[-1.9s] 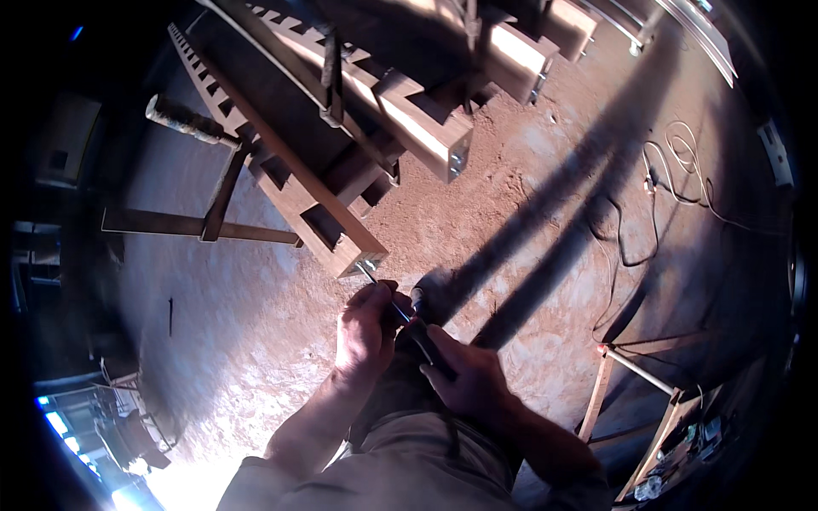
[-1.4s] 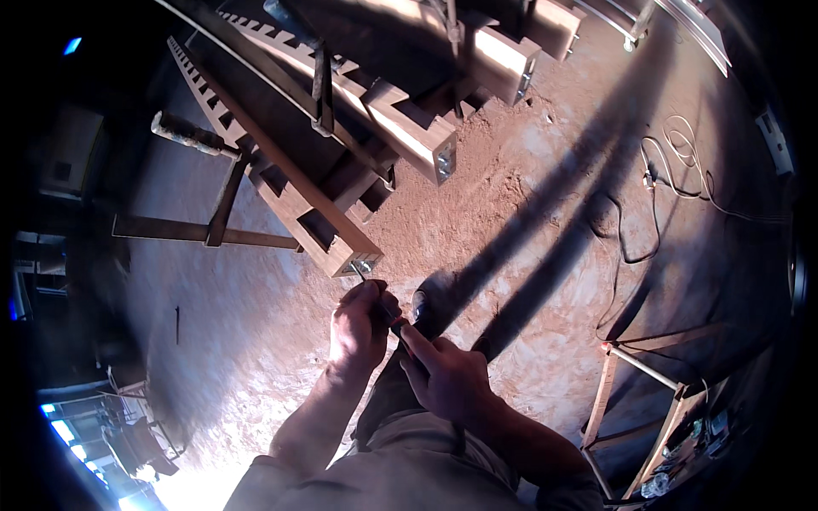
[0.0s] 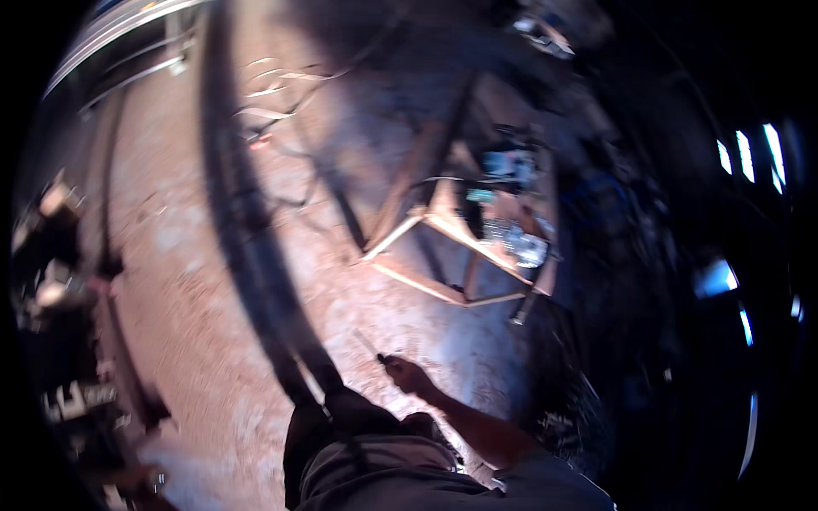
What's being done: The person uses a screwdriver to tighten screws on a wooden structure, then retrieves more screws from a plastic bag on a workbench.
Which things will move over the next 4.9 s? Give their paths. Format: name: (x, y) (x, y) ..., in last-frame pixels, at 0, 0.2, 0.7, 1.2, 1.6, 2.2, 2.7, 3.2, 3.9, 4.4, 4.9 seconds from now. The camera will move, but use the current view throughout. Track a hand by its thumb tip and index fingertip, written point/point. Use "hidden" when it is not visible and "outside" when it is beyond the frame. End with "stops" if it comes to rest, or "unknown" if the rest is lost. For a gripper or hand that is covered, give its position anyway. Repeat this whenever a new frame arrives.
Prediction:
screwdriver with black and red handle: (381, 358) (382, 378) (451, 345) (495, 370) (496, 368) (492, 371) (495, 369) (483, 343) (298, 429) (267, 441) (244, 441)
small metal screw: hidden hidden hidden hidden hidden hidden hidden hidden (235, 446) (219, 469) (198, 466)
left hand: (161, 452)/(146, 444) (244, 393)/(235, 381) (422, 285)/(416, 282) (506, 249)/(499, 253) (498, 248)/(493, 247) (503, 248)/(501, 246) (512, 245)/(513, 243) (448, 279)/(443, 276) (233, 453)/(239, 443) (212, 477)/(213, 473) (192, 470)/(193, 463)
right hand: (383, 369)/(381, 363) (384, 387)/(381, 379) (457, 356)/(449, 353) (501, 377)/(493, 378) (501, 375)/(493, 375) (497, 379)/(489, 380) (500, 377)/(493, 380) (494, 355)/(485, 353) (332, 429)/(301, 422) (292, 433)/(269, 426) (266, 436)/(246, 429)

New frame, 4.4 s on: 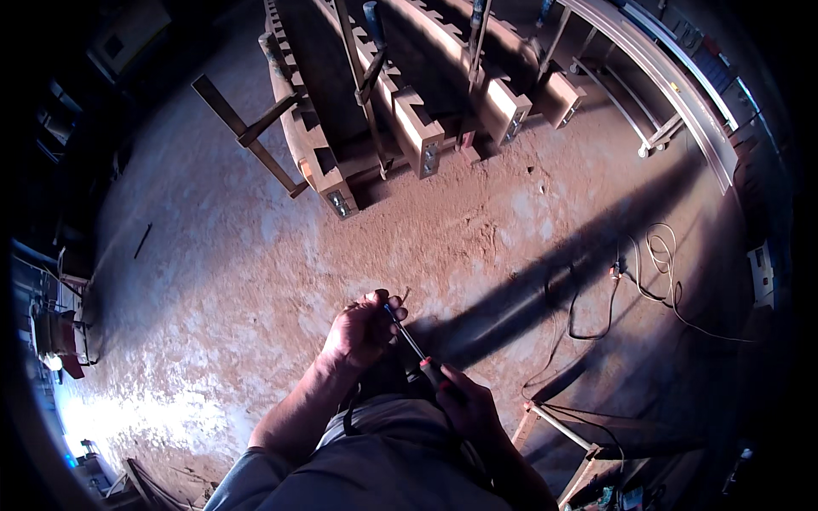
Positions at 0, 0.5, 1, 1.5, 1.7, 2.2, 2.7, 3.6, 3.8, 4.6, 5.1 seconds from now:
screwdriver with black and red handle: (427, 364) (417, 335) (374, 276) (369, 272) (367, 268) stops
small metal screw: (386, 307) (380, 278) (351, 223) (347, 219) (348, 218) (346, 217) (345, 212) stops
left hand: (373, 294)/(381, 298) (372, 268)/(383, 273) (346, 224)/(356, 222) (343, 217)/(352, 217) (346, 220)/(354, 217) (346, 221)/(353, 218) (351, 219)/(358, 220) (353, 220)/(360, 224) (355, 219)/(360, 222) (353, 226)/(361, 228) (351, 230)/(358, 233)
right hand: (441, 391)/(445, 368) (431, 362)/(431, 340) (379, 303)/(387, 284) (372, 296)/(381, 276) (382, 280)/(370, 273) (370, 298)/(386, 277) (387, 288)/(389, 274) (377, 283)/(368, 288) (380, 284)/(377, 283) (383, 283)/(371, 274) (369, 285)/(369, 278)

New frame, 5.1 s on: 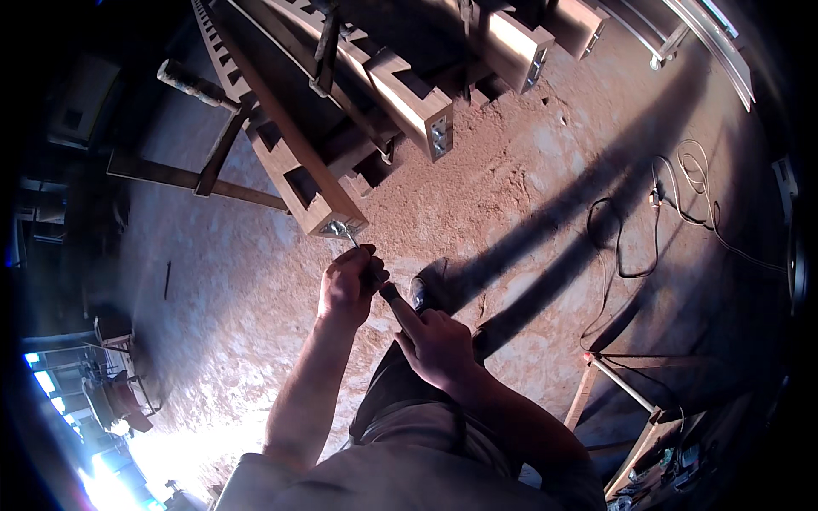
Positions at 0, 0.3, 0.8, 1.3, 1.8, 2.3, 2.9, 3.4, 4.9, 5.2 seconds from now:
right hand: (402, 319)/(399, 306) (420, 311)/(401, 318) (420, 307)/(394, 313) (385, 335)/(391, 311) (393, 328)/(395, 311) (392, 328)/(393, 309) (394, 328)/(397, 310) (402, 318)/(390, 310) (415, 316)/(399, 321) (411, 320)/(399, 316)

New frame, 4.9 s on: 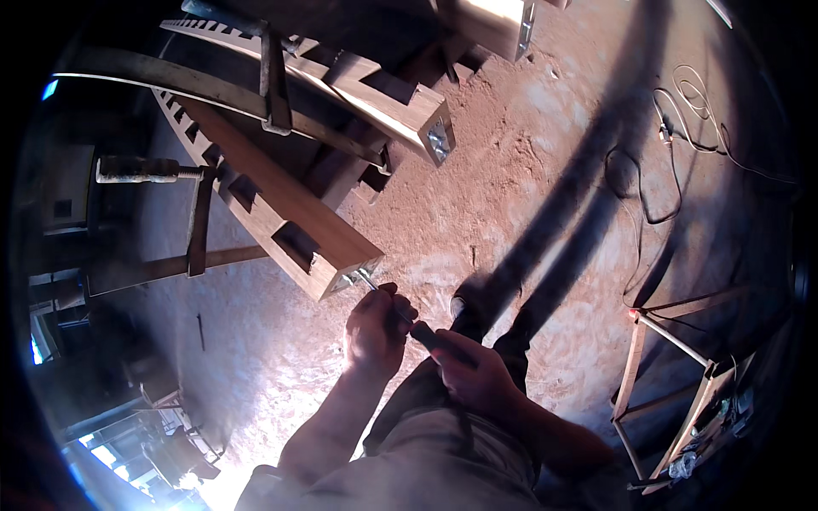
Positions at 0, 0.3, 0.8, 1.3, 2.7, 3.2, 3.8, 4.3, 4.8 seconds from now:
screwdriver with black and red handle: (418, 330) (420, 325) (422, 326) (423, 323) (435, 325) (618, 443) (613, 484) (599, 498) (608, 500)
left hand: (383, 291)/(393, 287) (379, 289)/(389, 286) (377, 290)/(389, 286) (378, 289)/(391, 286) (394, 289)/(405, 285) (604, 392)/(603, 382) (685, 443)/(685, 442) (681, 432)/(678, 431) (683, 450)/(685, 446)
right hand: (458, 348)/(441, 354) (454, 351)/(440, 346) (440, 356)/(442, 332) (437, 353)/(438, 317) (450, 353)/(448, 321) (609, 451)/(605, 449) (605, 493)/(605, 485) (594, 505)/(594, 499) (603, 508)/(604, 501)

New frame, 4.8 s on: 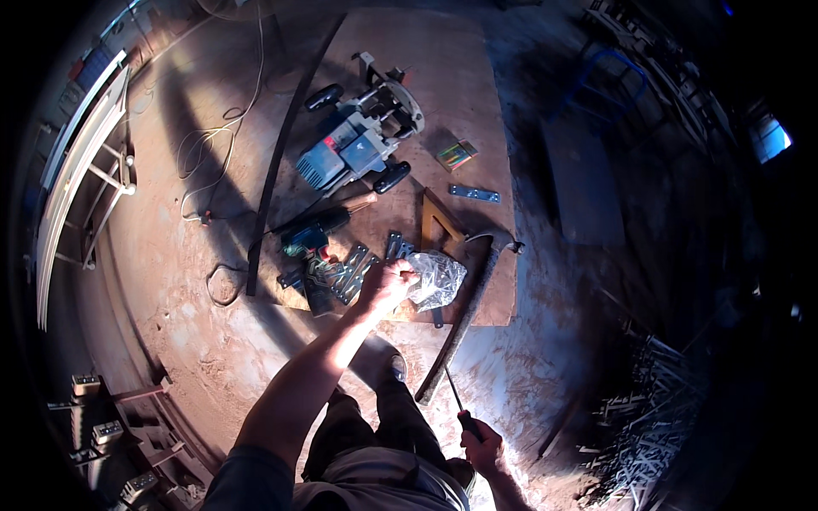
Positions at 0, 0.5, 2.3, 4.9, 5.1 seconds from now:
screwdriver with black and red handle: (464, 416) (444, 413) (195, 497) outside (201, 510)
small metal screw: (413, 272) hidden (192, 506) outside outside
left hand: (414, 276)/(411, 272) (345, 313)/(351, 311) (193, 509)/(191, 506) outside/(201, 507) (201, 510)/(201, 506)
right hand: (464, 434)/(464, 422) (444, 428)/(442, 424) (201, 497)/(191, 493) (204, 509)/outside (202, 508)/(203, 501)

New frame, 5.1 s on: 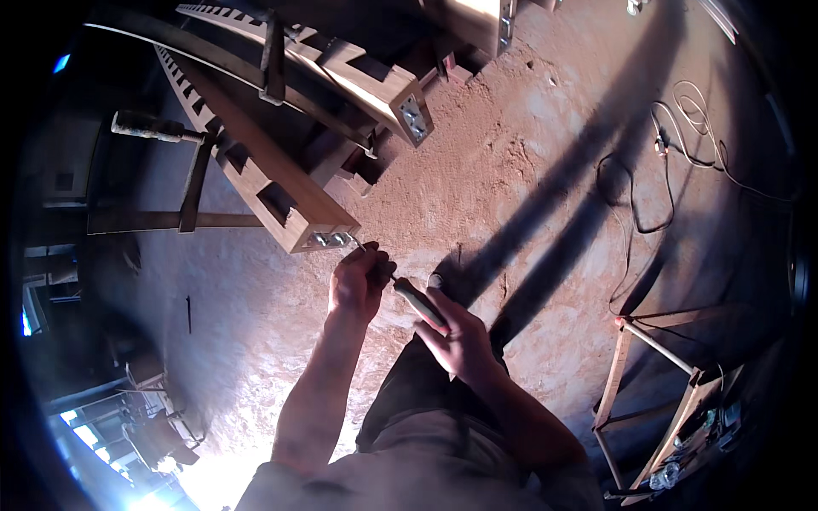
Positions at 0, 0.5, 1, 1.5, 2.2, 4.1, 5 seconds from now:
right hand: (427, 308)/(428, 288) (424, 306)/(421, 289) (425, 315)/(425, 297) (427, 301)/(415, 300) (423, 310)/(422, 295) (422, 304)/(405, 301) (432, 304)/(414, 317)

